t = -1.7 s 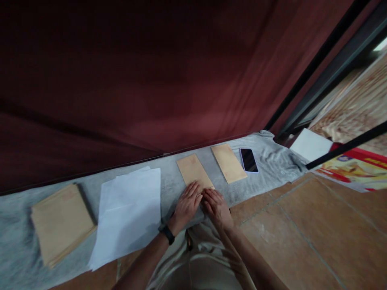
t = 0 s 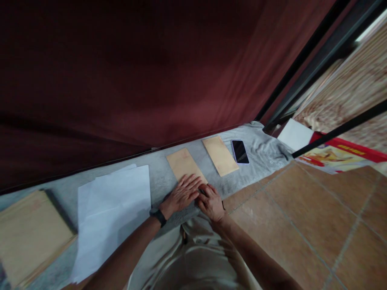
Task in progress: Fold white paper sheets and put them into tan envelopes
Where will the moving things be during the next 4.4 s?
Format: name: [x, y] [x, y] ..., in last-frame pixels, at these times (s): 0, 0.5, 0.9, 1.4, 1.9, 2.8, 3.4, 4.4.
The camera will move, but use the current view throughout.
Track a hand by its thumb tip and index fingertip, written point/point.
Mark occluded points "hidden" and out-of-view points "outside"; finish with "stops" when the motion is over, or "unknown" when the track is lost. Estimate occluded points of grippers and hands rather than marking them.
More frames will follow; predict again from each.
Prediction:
tan envelope: [187, 171] [186, 172] [185, 173] [187, 172] [180, 175] [209, 158] [222, 155] [221, 156]
left hand: [198, 194]/[204, 183] [197, 210]/[197, 189] [192, 212]/[190, 192] [193, 211]/[189, 192] [187, 191]/[190, 185] [217, 179]/[213, 176] [224, 169]/[218, 168] [221, 172]/[216, 167]
right hand: [198, 200]/[194, 195] [200, 198]/[194, 188] [206, 191]/[202, 183] [202, 180]/[204, 182] [198, 192]/[195, 191] [231, 174]/[230, 176] [233, 166]/[237, 170] [232, 167]/[235, 170]

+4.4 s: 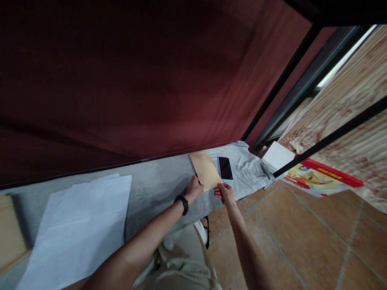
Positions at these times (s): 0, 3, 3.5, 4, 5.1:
white paper sheet: [82, 230] [69, 237] [156, 195] [156, 195] [159, 193]
left hand: [205, 187]/[201, 182] [128, 246]/[112, 230] [137, 239]/[130, 220] [157, 213]/[156, 198] [158, 198]/[157, 185]
right hand: [216, 183]/[219, 186] [128, 211]/[127, 215] [181, 185]/[182, 187] [183, 185]/[182, 178] [159, 181]/[157, 173]

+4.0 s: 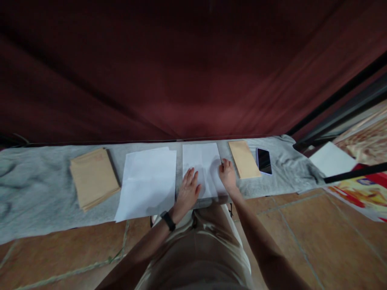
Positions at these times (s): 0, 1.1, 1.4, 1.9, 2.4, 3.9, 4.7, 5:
left hand: [199, 185]/[198, 172] [199, 173]/[198, 163] [199, 173]/[197, 162] [199, 173]/[198, 163] [206, 188]/[207, 177] [189, 163]/[184, 154] [190, 172]/[187, 160] [206, 204]/[208, 191]
right hand: [220, 167]/[220, 161] [199, 159]/[197, 152] [208, 151]/[210, 145] [206, 178]/[207, 168] [214, 182]/[215, 171] [214, 182]/[215, 171] [215, 184]/[215, 174] [217, 189]/[216, 178]

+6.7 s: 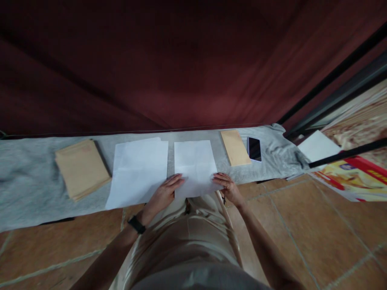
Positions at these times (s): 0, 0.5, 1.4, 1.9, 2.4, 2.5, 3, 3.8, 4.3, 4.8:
white paper sheet: [195, 168] [196, 168] [194, 157] stops
left hand: [173, 191]/[186, 181] [174, 186]/[184, 181] [177, 165]/[174, 171] [176, 158]/[176, 162] [176, 156]/[175, 158] [176, 155]/[175, 158] [176, 155]/[174, 157] [176, 155]/[174, 156] [176, 155]/[173, 155] [195, 158]/[193, 149]
right hand: [220, 187]/[212, 181] [218, 183]/[212, 178] [213, 161]/[213, 167] [211, 157]/[211, 160] [210, 155]/[212, 159] [210, 154]/[212, 158] [210, 153]/[214, 156] [198, 154]/[199, 147] [196, 158]/[198, 150] [197, 158]/[198, 150]

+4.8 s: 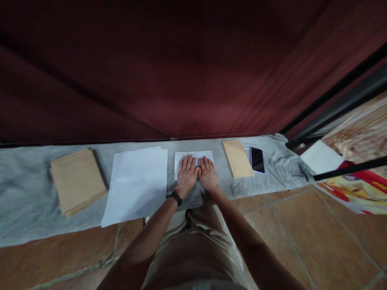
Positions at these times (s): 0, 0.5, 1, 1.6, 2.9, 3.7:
left hand: [196, 169]/[195, 159] [194, 170]/[195, 159] [193, 169]/[192, 159] [192, 164]/[188, 155] [189, 164]/[187, 155] [190, 164]/[184, 155]
right hand: [199, 169]/[200, 160] [193, 164]/[192, 158] [196, 164]/[197, 156] [203, 166]/[206, 156] [193, 164]/[194, 156] [206, 167]/[210, 157]

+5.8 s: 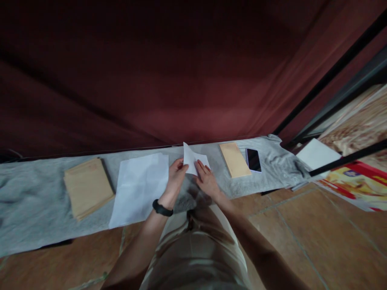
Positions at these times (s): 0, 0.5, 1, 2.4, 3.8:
white paper sheet: [195, 161] [203, 167] [196, 175] stops
left hand: [188, 165]/[188, 161] [193, 175]/[189, 168] [181, 177]/[177, 166] [192, 176]/[192, 166] [199, 175]/[197, 165]
right hand: [195, 176]/[195, 164] [212, 171]/[210, 171] [215, 178]/[214, 169] [195, 173]/[194, 165] [206, 174]/[209, 165]

